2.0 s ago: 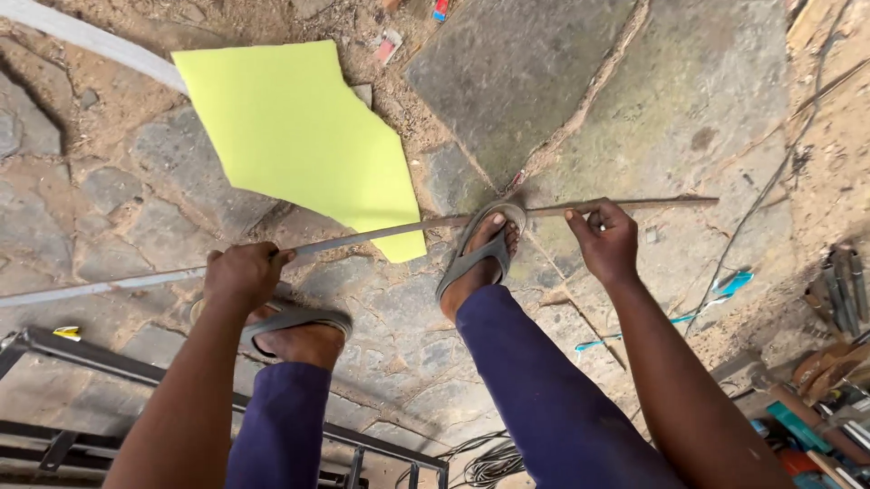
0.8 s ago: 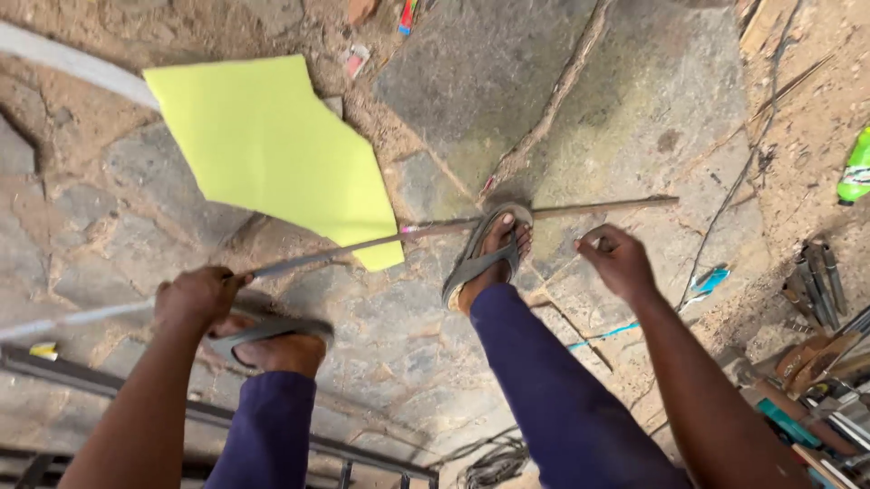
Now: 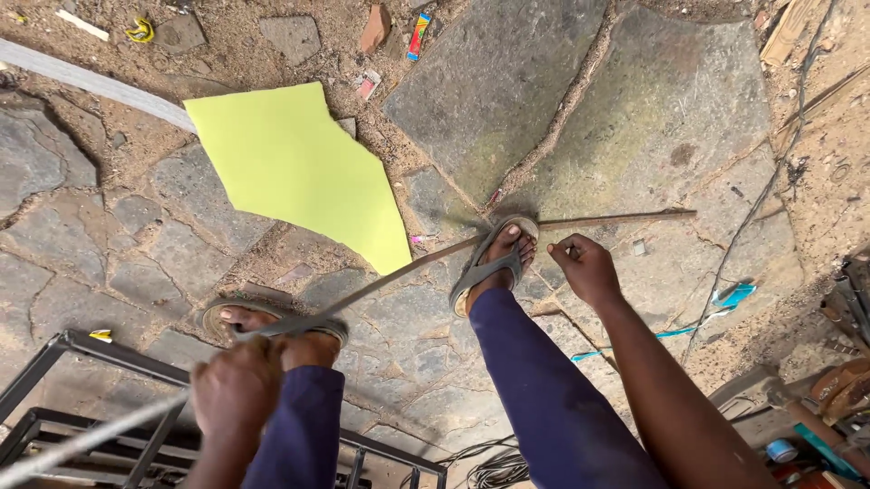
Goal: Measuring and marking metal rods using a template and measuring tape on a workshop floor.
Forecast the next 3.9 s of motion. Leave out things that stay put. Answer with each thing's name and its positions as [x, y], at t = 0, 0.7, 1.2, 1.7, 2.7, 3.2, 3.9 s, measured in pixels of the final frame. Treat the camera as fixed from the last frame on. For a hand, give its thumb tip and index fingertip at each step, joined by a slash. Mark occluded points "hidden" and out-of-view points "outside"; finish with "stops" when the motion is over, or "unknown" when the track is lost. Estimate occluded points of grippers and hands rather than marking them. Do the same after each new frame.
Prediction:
long rusty flat metal bar: [306, 323] [312, 274] [309, 281] [305, 250] [281, 236] [311, 233] [311, 233]
small piece of white chalk: [567, 250] [554, 275] [574, 284] [591, 312] hidden hidden [605, 372]
left hand: [280, 340]/[265, 359] [294, 284]/[279, 289] [284, 293]/[272, 296] [264, 262]/[265, 253] [287, 292]/[281, 260] [294, 311]/[285, 288] [370, 320]/[352, 300]
right hand: [549, 250]/[556, 259] [534, 275]/[544, 283] [556, 281]/[562, 290] [577, 307]/[581, 312] [426, 249]/[428, 244] [434, 263]/[436, 239] [594, 375]/[600, 364]

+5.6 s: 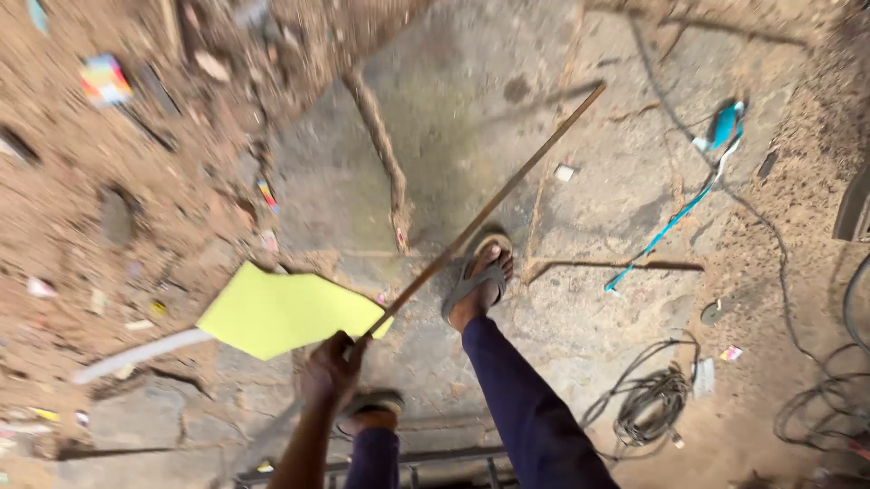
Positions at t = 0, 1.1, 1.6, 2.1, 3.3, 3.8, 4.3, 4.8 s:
long rusty flat metal bar: [356, 346] hidden hidden hidden hidden outside outside outside
right hand: [476, 260]/[455, 249] outside unknown

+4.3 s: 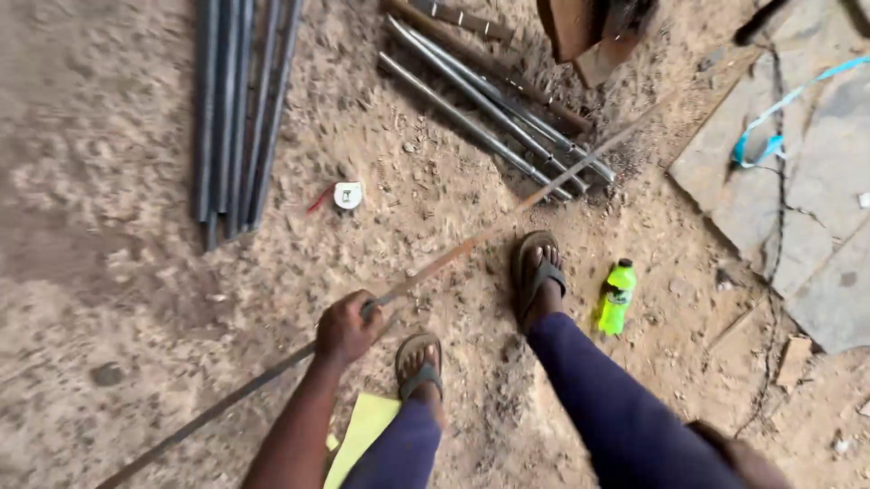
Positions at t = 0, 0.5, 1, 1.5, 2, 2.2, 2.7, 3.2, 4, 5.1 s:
long rusty flat metal bar: [370, 307] [358, 278] [374, 264] [389, 252] stops
small white tape measure: [348, 196] [348, 196] [348, 196] [348, 196] [350, 202] [341, 164] [539, 208] [450, 205] [453, 222] [452, 218]
left hand: [378, 308]/[370, 306] [343, 286]/[338, 285] unknown
right hand: [758, 474]/[748, 463] [626, 325]/[619, 315] [593, 297]/[588, 284] [577, 312]/[576, 301] [583, 300]/[579, 288] [583, 281]/[579, 274] [554, 213]/[549, 207] [640, 162]/[639, 158] [620, 119]/[616, 121] [625, 137]/[627, 134]

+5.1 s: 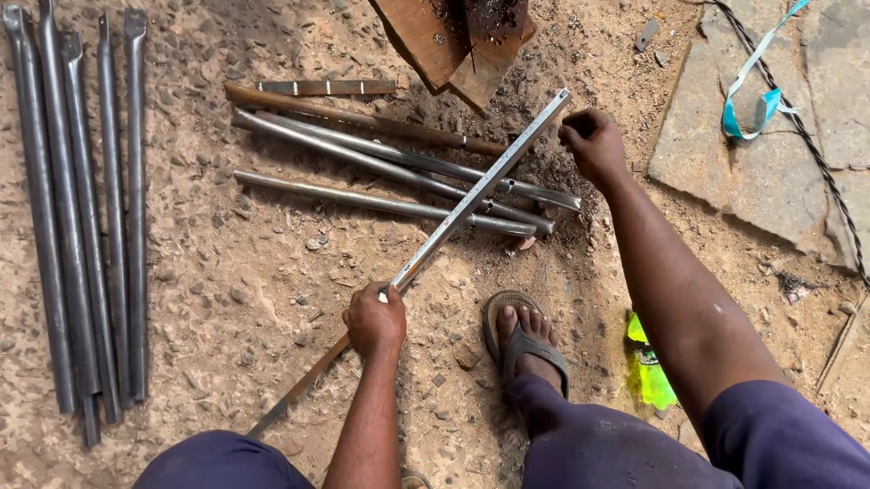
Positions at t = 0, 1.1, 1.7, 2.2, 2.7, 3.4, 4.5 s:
small piece of white chalk: hidden [557, 126] [542, 141] [529, 151] [519, 149] [503, 171] [526, 195]
right hand: [560, 131]/[562, 128] [546, 122]/[546, 119] [540, 141]/[539, 137] [516, 149]/[516, 144] [510, 144]/[509, 143] [489, 168]/[487, 163] [512, 194]/[513, 191]

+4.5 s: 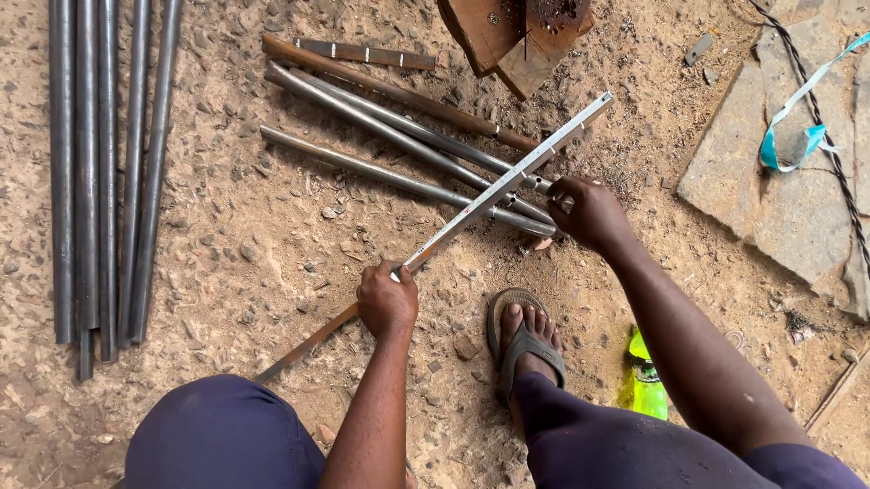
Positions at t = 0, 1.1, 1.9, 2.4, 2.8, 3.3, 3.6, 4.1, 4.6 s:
small piece of white chalk: [564, 204] [513, 205] [494, 228] [477, 225] [476, 239] [453, 249] [448, 250] [445, 249] [452, 223]
right hand: [550, 201]/[550, 197] [498, 200]/[498, 196] [481, 225]/[482, 221] [467, 227]/[470, 221] [471, 241]/[469, 238] [440, 249]/[441, 243] [437, 250]/[439, 244] [442, 248]/[443, 246] [445, 227]/[445, 222]

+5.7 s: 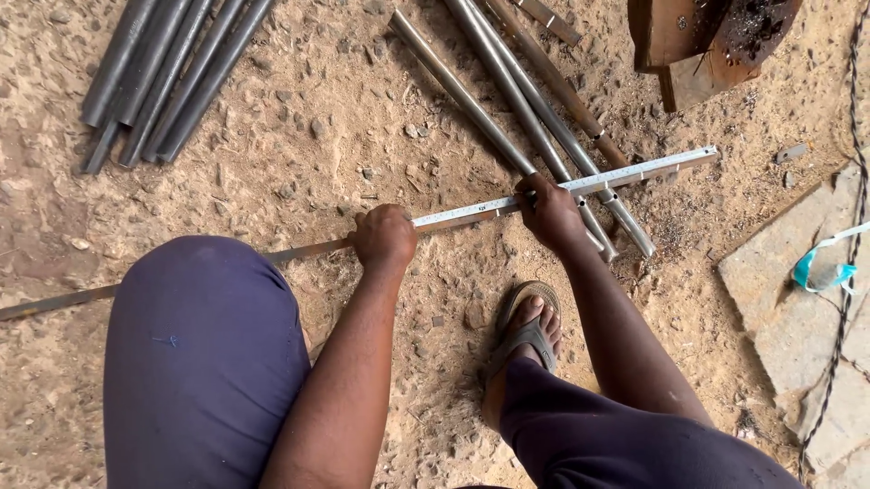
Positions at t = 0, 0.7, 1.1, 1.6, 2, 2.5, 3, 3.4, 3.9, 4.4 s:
small white tape measure: [405, 224] [410, 224] [408, 223] [406, 224] [408, 224] [411, 222] [414, 224] [411, 215] [421, 212] [455, 211]
small piece of white chalk: [530, 197] [485, 234] [480, 227] [469, 227] [459, 236] [442, 234] [460, 260] [470, 283] [481, 278] [533, 266]
left hand: [408, 226]/[405, 230] [410, 229]/[403, 229] [413, 230]/[405, 229] [414, 231]/[406, 230] [413, 229]/[406, 229] [414, 228]/[408, 228] [419, 228]/[410, 230] [423, 225]/[414, 224] [430, 210]/[426, 211] [468, 211]/[460, 215]
right hand: [518, 196]/[519, 191] [472, 228]/[471, 223] [465, 222]/[468, 219] [468, 221]/[469, 227] [443, 232]/[443, 228] [430, 230]/[434, 226] [459, 257]/[455, 260] [461, 281]/[462, 280] [470, 277]/[473, 273] [523, 260]/[523, 258]

